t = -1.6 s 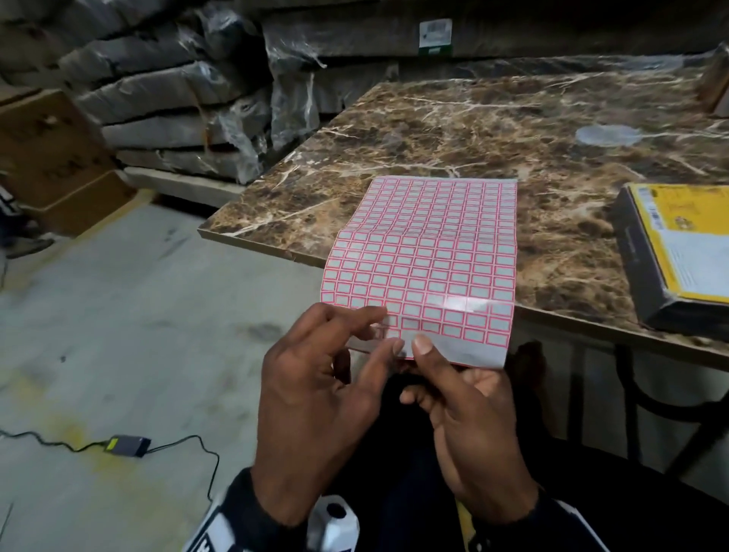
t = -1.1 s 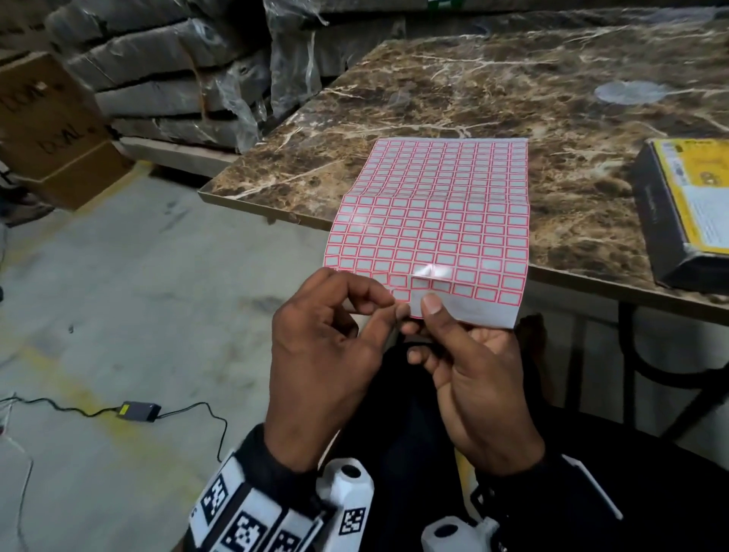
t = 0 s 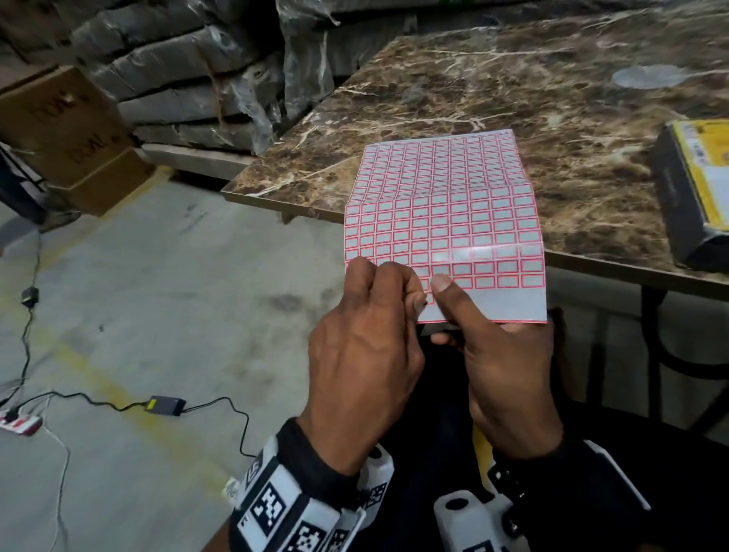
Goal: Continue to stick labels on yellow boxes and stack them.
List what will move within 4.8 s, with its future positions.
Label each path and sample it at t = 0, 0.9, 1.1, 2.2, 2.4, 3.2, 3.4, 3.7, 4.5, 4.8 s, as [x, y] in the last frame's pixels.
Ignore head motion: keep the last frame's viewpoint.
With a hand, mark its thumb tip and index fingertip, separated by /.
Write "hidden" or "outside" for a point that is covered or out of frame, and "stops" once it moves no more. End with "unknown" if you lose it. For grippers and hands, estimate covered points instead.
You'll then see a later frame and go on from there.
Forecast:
sheet of red-bordered labels: [445, 223] [444, 223] [442, 224] [445, 219] [449, 215] [436, 175] stops
yellow and black box: [699, 191] [699, 191] [699, 191] [699, 191] [699, 191] [699, 191] [699, 191] [699, 191] [699, 191] outside
small red-bordered label: [426, 299] [428, 295] [426, 296] [409, 286] [405, 282] [377, 257] [409, 263] [537, 248] outside outside
left hand: [417, 293]/[411, 293] [416, 293]/[410, 295] [412, 295]/[406, 295] [392, 280]/[396, 290] [385, 275]/[391, 288] [367, 262]/[386, 257] [400, 272]/[412, 269] [522, 257]/[543, 260] outside outside
right hand: [442, 280]/[459, 256] [445, 279]/[457, 256] [443, 280]/[455, 256] [445, 270]/[456, 250] [453, 265]/[468, 246] [439, 241]/[426, 271] [443, 286]/[443, 284] [557, 273]/[573, 252] outside outside

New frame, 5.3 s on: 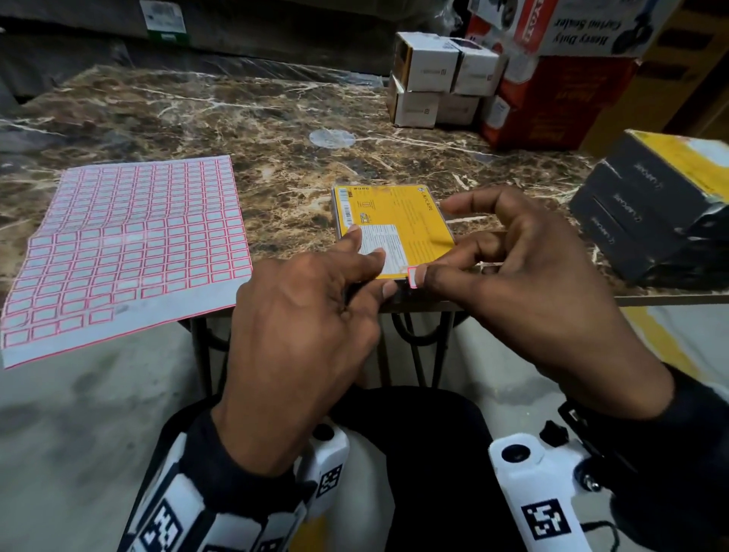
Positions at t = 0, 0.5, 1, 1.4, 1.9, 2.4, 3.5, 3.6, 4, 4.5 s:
left hand: [393, 281]/[390, 245] [394, 286]/[391, 252] [396, 287]/[395, 252] [394, 287]/[394, 253] [397, 287]/[393, 254] [376, 301]/[392, 251] [356, 307]/[417, 226] [362, 316]/[424, 237] [378, 327]/[424, 232] [369, 301]/[365, 191]
right hand: [410, 272]/[440, 208] [408, 280]/[424, 231] [410, 278]/[421, 233] [401, 268]/[419, 239] [413, 281]/[433, 211] [422, 267]/[463, 236] [412, 283]/[470, 299] [413, 284]/[482, 293] [442, 284]/[456, 273] [410, 298]/[420, 210]

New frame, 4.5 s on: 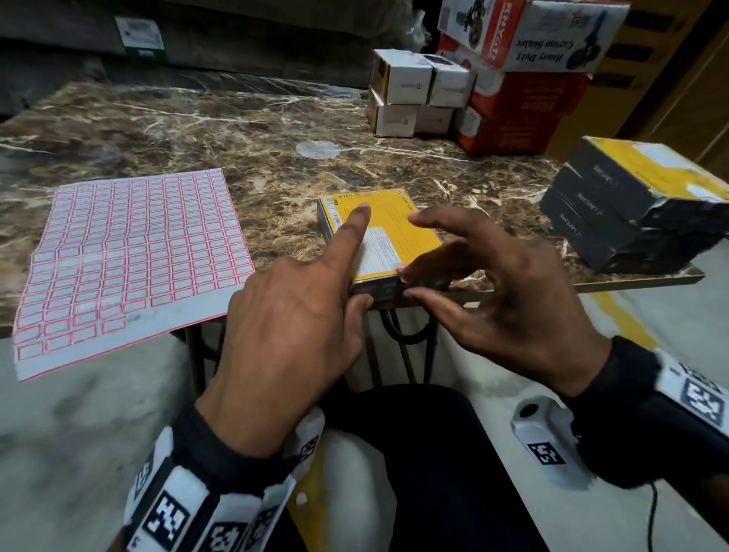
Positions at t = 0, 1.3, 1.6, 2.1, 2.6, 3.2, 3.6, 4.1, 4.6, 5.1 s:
left hand: [369, 298]/[360, 196] [373, 298]/[359, 223] [374, 298]/[360, 218] [373, 300]/[360, 223] [377, 298]/[363, 222] [372, 302]/[364, 216] [375, 303]/[357, 217] [374, 305]/[361, 231] [372, 306]/[362, 230] [366, 296]/[354, 215]
right hand: [407, 292]/[413, 211] [431, 280]/[413, 247] [430, 233]/[447, 204] [412, 260]/[421, 234] [408, 295]/[425, 239] [414, 278]/[413, 261] [414, 280]/[414, 262] [401, 291]/[415, 260] [402, 289]/[420, 252] [414, 269]/[427, 234]

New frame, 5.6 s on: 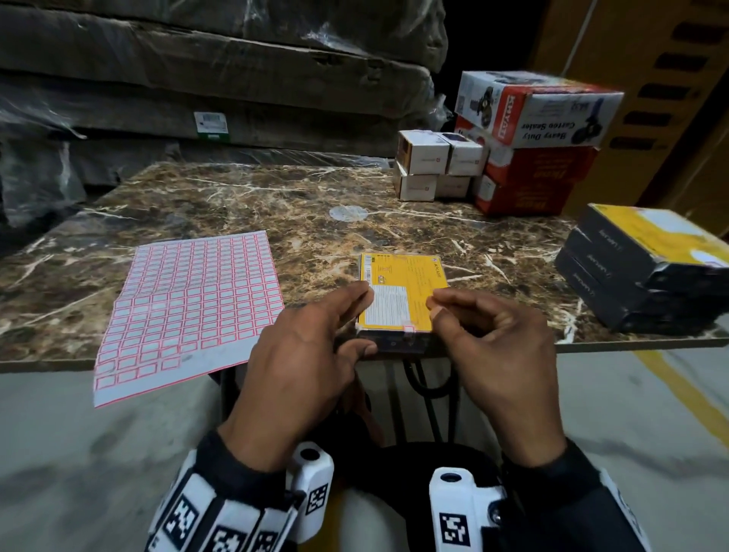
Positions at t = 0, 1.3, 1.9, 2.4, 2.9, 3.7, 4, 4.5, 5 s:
sheet of red-bordered labels: [194, 310] [194, 310] [194, 310] [194, 310] [194, 310] [205, 303] [214, 329] [210, 349] [208, 358]
yellow and black box: [401, 296] [407, 294] [389, 283] [395, 296] [391, 296] [348, 320] stops
left hand: [372, 346]/[368, 282] [409, 337]/[391, 293] [417, 346]/[396, 320] [364, 356]/[364, 324] [341, 356]/[334, 329] [113, 425]/[100, 393] [144, 446]/[79, 383] [185, 456]/[64, 374] [192, 472]/[58, 385]
right hand: [432, 308]/[437, 295] [466, 342]/[447, 342] [459, 300]/[451, 283] [433, 351]/[436, 327] [426, 340]/[442, 326] [207, 365]/[198, 381] [209, 426]/[222, 404] [193, 461]/[192, 425] [200, 438]/[209, 403]

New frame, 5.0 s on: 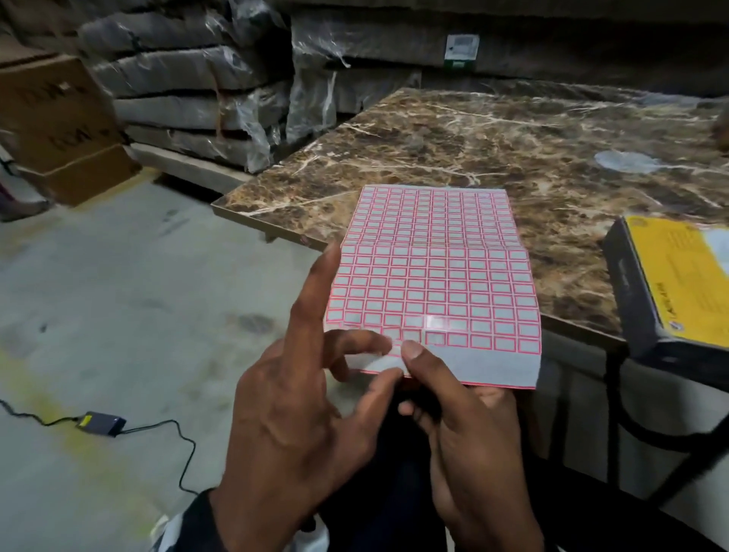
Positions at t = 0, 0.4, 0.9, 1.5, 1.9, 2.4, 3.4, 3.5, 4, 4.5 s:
small red-bordered label: [387, 347] [387, 347] [387, 347] [387, 355] [384, 353] [386, 350] [383, 347] [385, 347] [388, 347] [377, 335]
left hand: [402, 381]/[337, 248] [397, 384]/[339, 264] [399, 385]/[342, 270] [402, 379]/[349, 261] [396, 369]/[354, 248] [396, 367]/[373, 271] [393, 359]/[382, 331] [395, 357]/[385, 342] [388, 348]/[385, 349] [377, 326]/[374, 343]
right hand: [411, 353]/[419, 323] [414, 362]/[417, 332] [414, 366]/[431, 321] [402, 360]/[436, 319] [400, 359]/[442, 319] [413, 359]/[446, 315] [409, 358]/[431, 325] [412, 356]/[434, 324] [418, 355]/[445, 320] [421, 356]/[451, 307]

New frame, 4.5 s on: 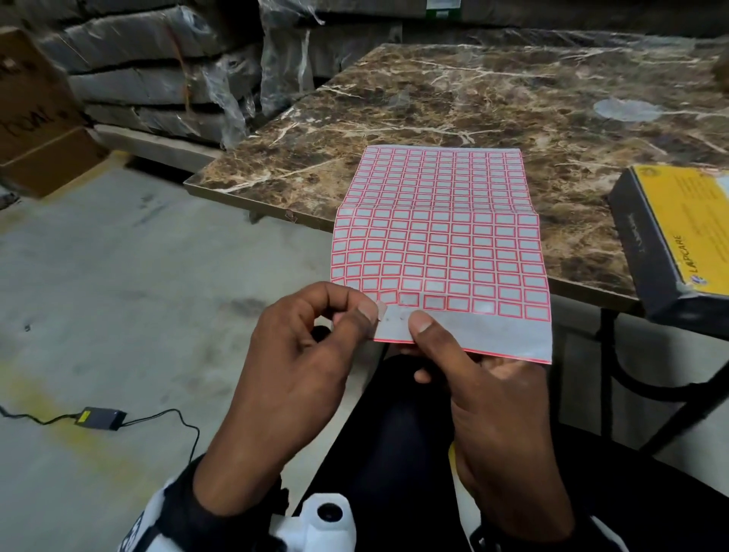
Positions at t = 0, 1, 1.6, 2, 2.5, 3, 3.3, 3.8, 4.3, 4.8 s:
sheet of red-bordered labels: [441, 245] [447, 227] [438, 200] [442, 195] stops
yellow and black box: [675, 241] [675, 241] [675, 241] [675, 241] [675, 241] [709, 246] [706, 245] [710, 244] [700, 242] [703, 244]
small red-bordered label: [376, 312] [336, 263] [415, 275] [635, 336] outside outside outside outside outside outside
left hand: [375, 303]/[374, 321] [319, 266]/[332, 277] [399, 276]/[402, 287] [609, 337]/[616, 343] outside outside outside outside outside [715, 320]/outside
right hand: [425, 331]/[452, 277] [417, 288]/[437, 264] [507, 277]/[457, 323] [698, 371]/[694, 334] outside outside outside outside outside outside

